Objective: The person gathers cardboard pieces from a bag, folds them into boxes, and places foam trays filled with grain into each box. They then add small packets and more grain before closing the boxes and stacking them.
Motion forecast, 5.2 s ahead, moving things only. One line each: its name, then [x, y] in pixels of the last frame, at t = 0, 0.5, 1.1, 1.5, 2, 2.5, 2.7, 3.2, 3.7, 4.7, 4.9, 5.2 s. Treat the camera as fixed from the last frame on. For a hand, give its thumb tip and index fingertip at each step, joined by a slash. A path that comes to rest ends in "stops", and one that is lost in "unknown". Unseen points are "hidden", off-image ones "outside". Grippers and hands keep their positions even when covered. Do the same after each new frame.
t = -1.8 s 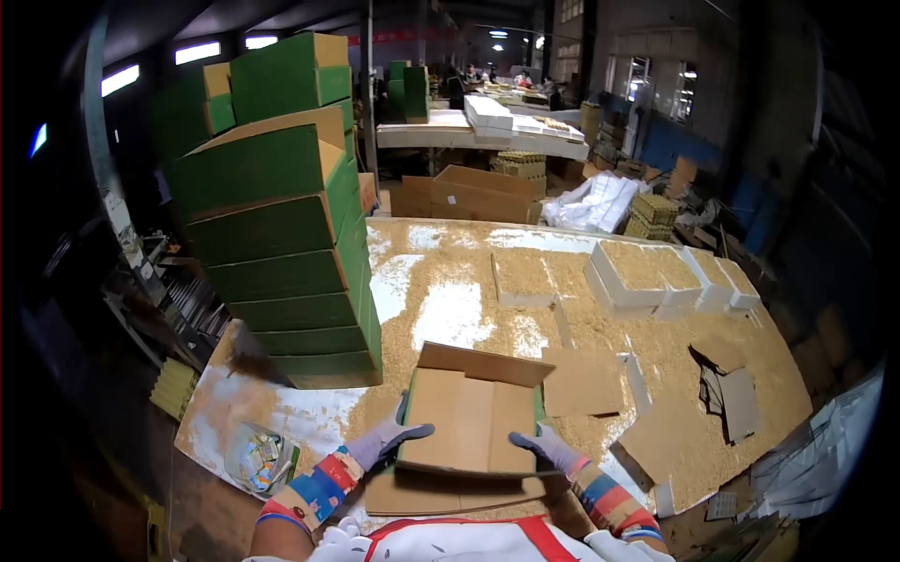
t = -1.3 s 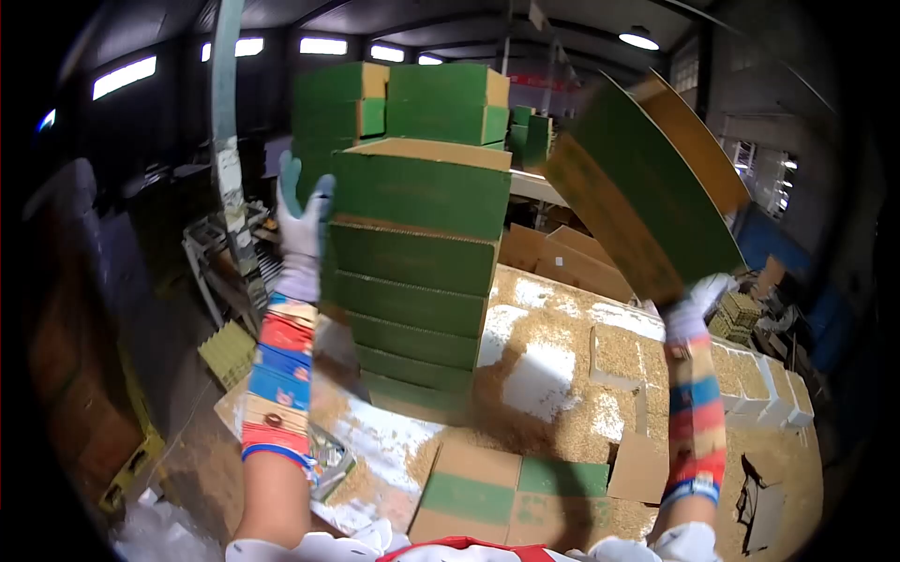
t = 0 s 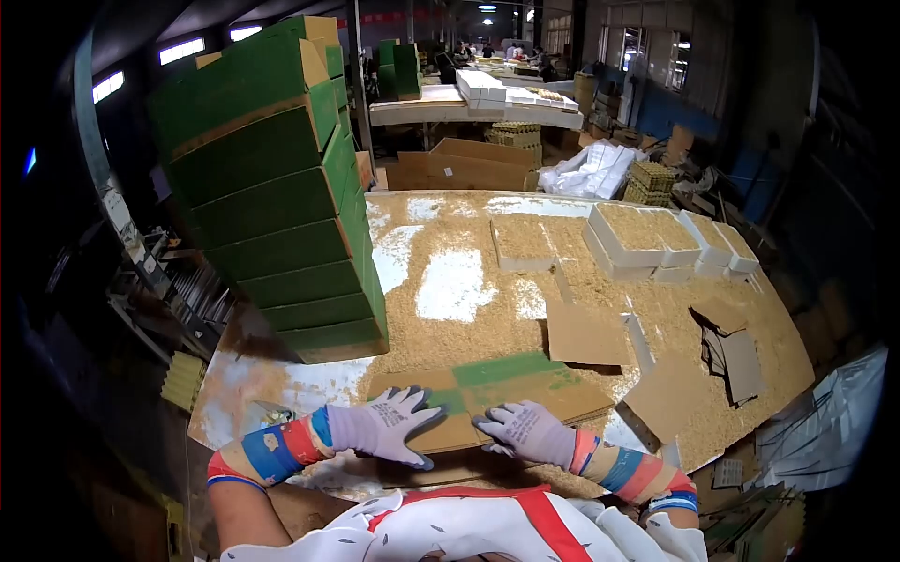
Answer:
green cardboard box: [485, 400] [460, 406] [472, 401] [453, 397] [448, 409] [465, 377] [472, 376] [472, 363] [475, 377] [469, 382] [476, 379] [457, 384]
foam tray of grain: [626, 232] [626, 232] [626, 232] [626, 232] [626, 232] [626, 232] [626, 232] [626, 226] [610, 236] [470, 381] stops
left hand: [425, 465]/[438, 406] [394, 391]/[402, 378] [415, 424]/[431, 386] [352, 337]/[365, 320] [402, 382]/[393, 390] [391, 384]/[380, 362] [419, 366]/[412, 334] [414, 362]/[410, 338] [421, 367]/[398, 342] [412, 365]/[406, 360] [378, 389]/[374, 374] [259, 436]/[245, 432]
right hand: [490, 446]/[482, 423] [466, 399]/[461, 364] [493, 477]/[462, 435] [493, 403]/[497, 373] [510, 401]/[525, 365] [530, 433]/[535, 392] [570, 338]/[570, 318] [607, 236]/[611, 226] [611, 272]/[617, 235] [493, 431]/[473, 412] [492, 423]/[479, 409] [437, 409]/[418, 383]

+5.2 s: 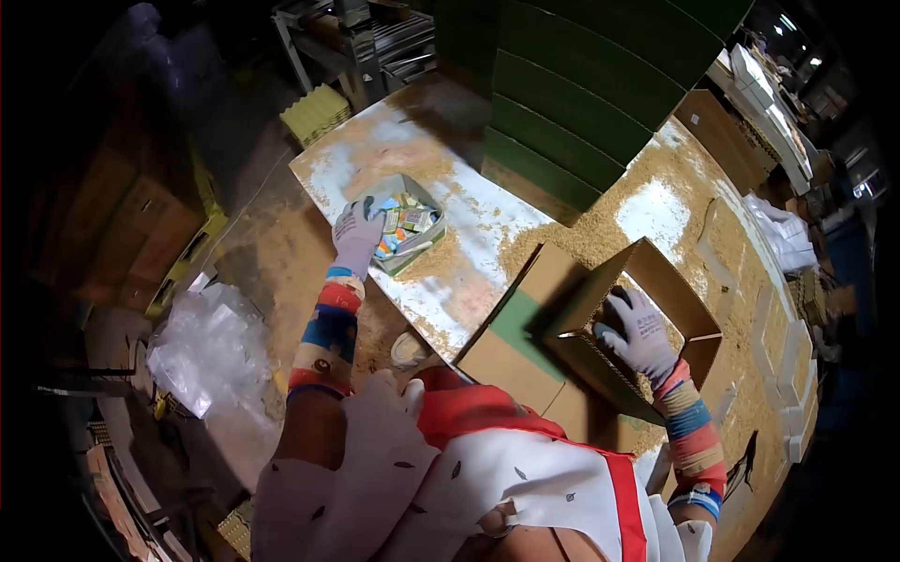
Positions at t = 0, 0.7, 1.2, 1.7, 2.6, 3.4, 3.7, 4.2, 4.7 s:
green cardboard box: [636, 330] [641, 335] [641, 335] [641, 335] [658, 343] hidden hidden hidden hidden
stack of green boxes: [584, 98] [584, 98] [584, 98] [584, 98] [584, 98] [584, 98] [584, 98] [609, 47] [469, 5]
foam tray of grain: [636, 326] [615, 340] [615, 340] [615, 340] hidden hidden hidden hidden hidden
brown cardboard sheet: [712, 373] [710, 374] [768, 328] [657, 327] [631, 337] hidden hidden hidden hidden
small colorful packet: hidden [440, 153] [664, 336] hidden hidden hidden hidden hidden hidden
left hand: [381, 215]/[367, 200] [428, 184]/[427, 176] [657, 327]/[653, 326] [423, 189]/[420, 177] [613, 331]/[612, 294] outside outside outside outside
right hand: [604, 337]/[608, 298] [708, 406]/[723, 410] [778, 375]/[777, 370] [688, 379]/[685, 373] [654, 378]/[657, 363] unknown

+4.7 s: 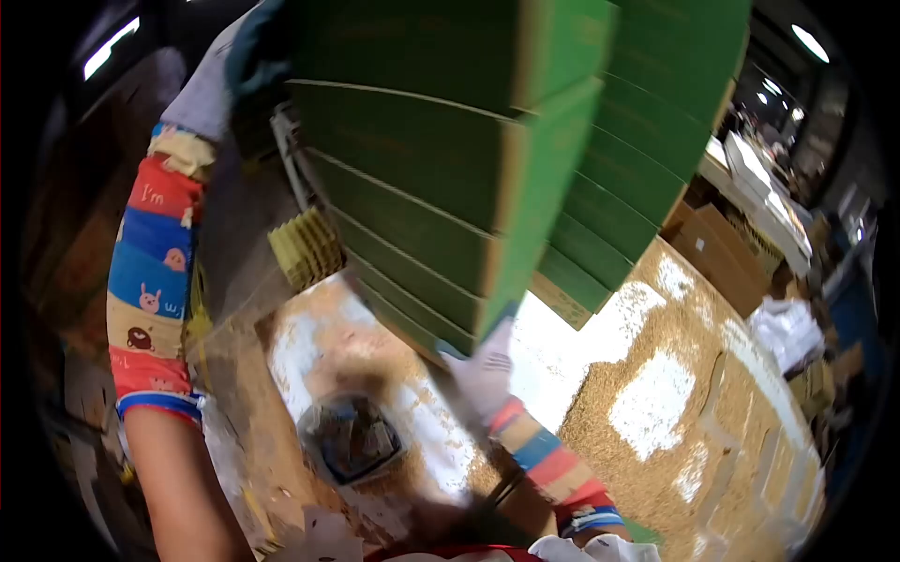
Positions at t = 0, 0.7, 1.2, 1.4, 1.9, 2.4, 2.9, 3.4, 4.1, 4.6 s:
green cardboard box: [436, 49] [418, 21] [407, 20] stops
green cardboard box: [541, 513] [541, 513] [554, 529] [562, 539] [607, 540] [589, 537] [561, 528] [567, 511] [535, 524] [570, 522]
stack of green boxes: [436, 190] [423, 163] [415, 166] stops
foam tray of grain: [775, 477] [775, 477] [775, 477] [775, 477] [775, 477] [775, 477] [775, 477] [775, 477] [770, 479] [740, 518]
left hand: [269, 52]/outside [280, 51]/[287, 33] outside outside outside/[653, 551] outside outside/[558, 520] [556, 544]/[571, 512] [586, 549]/[604, 516] [616, 560]/[636, 525]
right hand: [441, 348]/[506, 313] [424, 342]/[460, 309] outside outside outside outside outside outside [753, 487]/[765, 474] [714, 550]/[732, 530]

